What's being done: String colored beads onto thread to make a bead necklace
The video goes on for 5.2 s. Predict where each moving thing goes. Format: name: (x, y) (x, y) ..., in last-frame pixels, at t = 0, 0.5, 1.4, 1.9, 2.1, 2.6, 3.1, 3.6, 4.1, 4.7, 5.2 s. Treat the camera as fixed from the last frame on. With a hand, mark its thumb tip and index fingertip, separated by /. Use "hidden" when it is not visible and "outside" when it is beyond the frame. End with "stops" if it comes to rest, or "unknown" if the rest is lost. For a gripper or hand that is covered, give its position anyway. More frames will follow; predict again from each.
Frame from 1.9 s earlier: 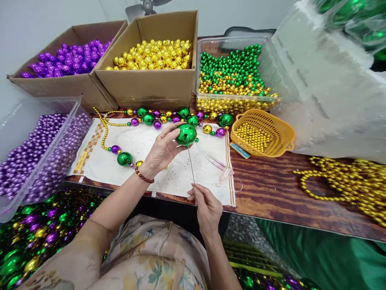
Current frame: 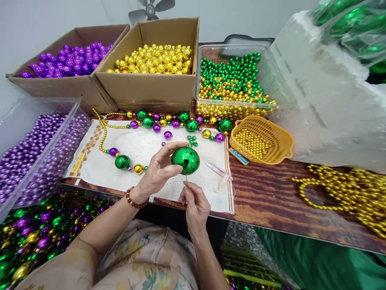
long beading needle: (186, 179) (187, 180) (183, 179) (182, 175) (183, 176) (182, 177) (177, 176) (179, 178) (183, 177) (180, 178) (181, 180)
large shiny green bead: (186, 160) (182, 159) (183, 160) (176, 147) (179, 153) (180, 157) (173, 145) (179, 157) (180, 156) (173, 151) (179, 160)
left hand: (183, 167)/(186, 147) (178, 158)/(183, 145) (182, 164)/(185, 146) (173, 146)/(177, 135) (177, 154)/(182, 139) (177, 159)/(183, 143) (169, 141)/(176, 133) (175, 156)/(182, 144) (180, 157)/(182, 144) (168, 150)/(176, 138) (177, 164)/(181, 148)
right hand: (186, 189)/(181, 184) (188, 190)/(184, 189) (183, 187)/(179, 186) (183, 195)/(180, 193) (183, 191)/(179, 190) (181, 187)/(177, 187) (179, 196)/(175, 195) (178, 189)/(174, 189) (182, 189)/(178, 189) (182, 197)/(178, 196) (180, 187)/(176, 188)

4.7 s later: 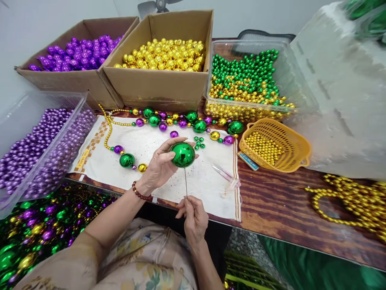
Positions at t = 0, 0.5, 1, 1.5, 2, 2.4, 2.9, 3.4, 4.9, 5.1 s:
long beading needle: (186, 181) (187, 183) (204, 177) (221, 180) (217, 175) (221, 180) (236, 180) (229, 166) (176, 175) (177, 176)
large shiny green bead: (183, 155) (188, 165) (182, 136) hidden hidden hidden (184, 139) stops
large shiny green bead: hidden hidden hidden hidden hidden outside (231, 206) (195, 182) (171, 145) (174, 150)
left hand: (177, 154)/(185, 141) (186, 169)/(190, 152) (187, 139)/(185, 128) (236, 141)/(242, 131) outside outside (229, 201)/(230, 181) (199, 194)/(195, 171) (167, 141)/(176, 133) (170, 149)/(177, 137)
right hand: (187, 201)/(182, 199) (185, 191)/(181, 191) (208, 195)/(204, 195) (225, 195)/(215, 197) (223, 198)/(214, 202) (226, 200)/(216, 202) (256, 193)/(250, 191) (216, 175)/(215, 175) (178, 196)/(174, 194) (178, 195)/(174, 192)

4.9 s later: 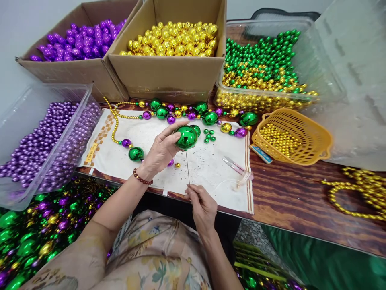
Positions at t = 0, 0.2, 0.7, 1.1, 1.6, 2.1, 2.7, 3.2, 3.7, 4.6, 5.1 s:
long beading needle: (188, 168) (189, 170) (191, 174) (194, 172) (227, 154) (211, 157) (201, 163) (196, 162) (198, 148) (339, 193) hidden
large shiny green bead: (186, 138) (190, 142) (193, 152) (196, 159) (227, 170) (214, 170) (206, 176) (203, 176) (200, 164) hidden hidden
small light purple bead: (179, 137) (179, 137) (179, 137) (179, 137) (179, 137) (180, 137) (190, 141) (188, 141) (201, 151) hidden hidden
left hand: (182, 133)/(190, 124) (187, 142)/(193, 129) (188, 155)/(195, 137) (194, 162)/(197, 143) (196, 133)/(197, 132) (180, 139)/(183, 139) (190, 138)/(193, 137) (188, 136)/(189, 139) (204, 144)/(204, 147) (222, 180)/(221, 182) (178, 169)/(175, 168)
right hand: (190, 190)/(186, 187) (190, 188)/(186, 186) (191, 185)/(187, 183) (194, 177)/(189, 174) (224, 182)/(219, 184) (218, 184)/(214, 186) (214, 190)/(210, 196) (210, 189)/(207, 195) (202, 178)/(198, 181) (296, 188)/(288, 189) unknown

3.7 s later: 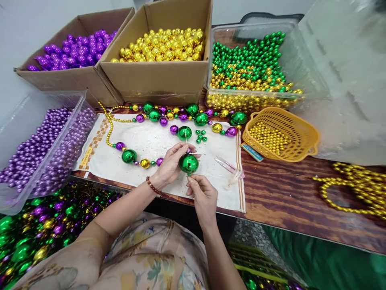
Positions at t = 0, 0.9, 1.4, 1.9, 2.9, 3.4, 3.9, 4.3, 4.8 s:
long beading needle: (188, 148) (316, 186) hidden hidden hidden (166, 117) (194, 137) (226, 160) (230, 154)
large shiny green bead: (185, 133) (185, 133) (185, 133) (185, 133) (169, 124) (170, 124) (167, 126) stops
large shiny green bead: (189, 164) hidden hidden (157, 168) stops
small light purple bead: (189, 151) hidden hidden (173, 168) stops
left hand: (191, 144)/(192, 147) (212, 179)/(211, 181) (170, 170)/(168, 169) (153, 149)/(152, 147) (63, 137)/(61, 137) unknown
right hand: (191, 178)/(189, 181) (277, 184)/(272, 185) unknown

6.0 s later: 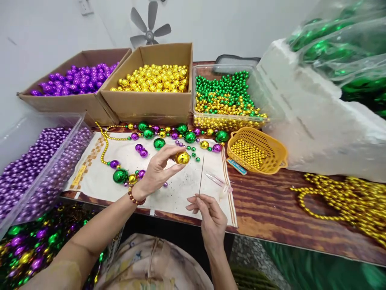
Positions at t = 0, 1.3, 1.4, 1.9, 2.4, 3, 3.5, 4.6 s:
long beading needle: (201, 176) (176, 180) (178, 180) (179, 181) (173, 179) (172, 184) (168, 184) (211, 167)
shiny gold bead: (183, 158) (155, 151) (156, 152) (159, 155) (149, 155) (151, 159) (147, 154) (206, 173)
left hand: (184, 164)/(187, 148) (165, 150)/(168, 145) (166, 151)/(170, 146) (171, 162)/(171, 152) (162, 157)/(163, 150) (168, 165)/(167, 154) (163, 156)/(164, 151) (179, 158)/(184, 157)
right hand: (199, 198)/(195, 196) (181, 204)/(177, 203) (181, 203)/(177, 202) (181, 198)/(176, 198) (175, 195)/(171, 194) (172, 200)/(167, 197) (168, 206)/(163, 202) (203, 188)/(202, 185)

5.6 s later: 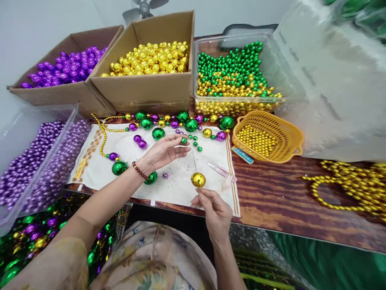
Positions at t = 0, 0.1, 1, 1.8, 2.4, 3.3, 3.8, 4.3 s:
long beading needle: (195, 167) (191, 167) (183, 151) (214, 140) (178, 161) (180, 167) (178, 170) (174, 169)
shiny gold bead: (198, 180) (195, 181) (187, 174) (198, 176) stops
small green bead: (184, 141) (181, 142) (180, 168) (181, 172) stops
shiny purple bead: (142, 144) (142, 144) (142, 144) (143, 143) (161, 133) (171, 146) (169, 149) (165, 143)
left hand: (184, 138)/(188, 138) (181, 139)/(185, 139) (188, 155)/(189, 158) (142, 144)/(148, 142) (159, 129)/(162, 128) (173, 146)/(177, 139) (175, 151)/(173, 143) (169, 141)/(167, 138)
right hand: (200, 194)/(195, 193) (197, 195)/(193, 194) (195, 179)/(195, 176) (199, 170)/(200, 166) (186, 184)/(182, 181) (184, 183)/(180, 182) (182, 185)/(177, 184) (178, 188)/(174, 188)

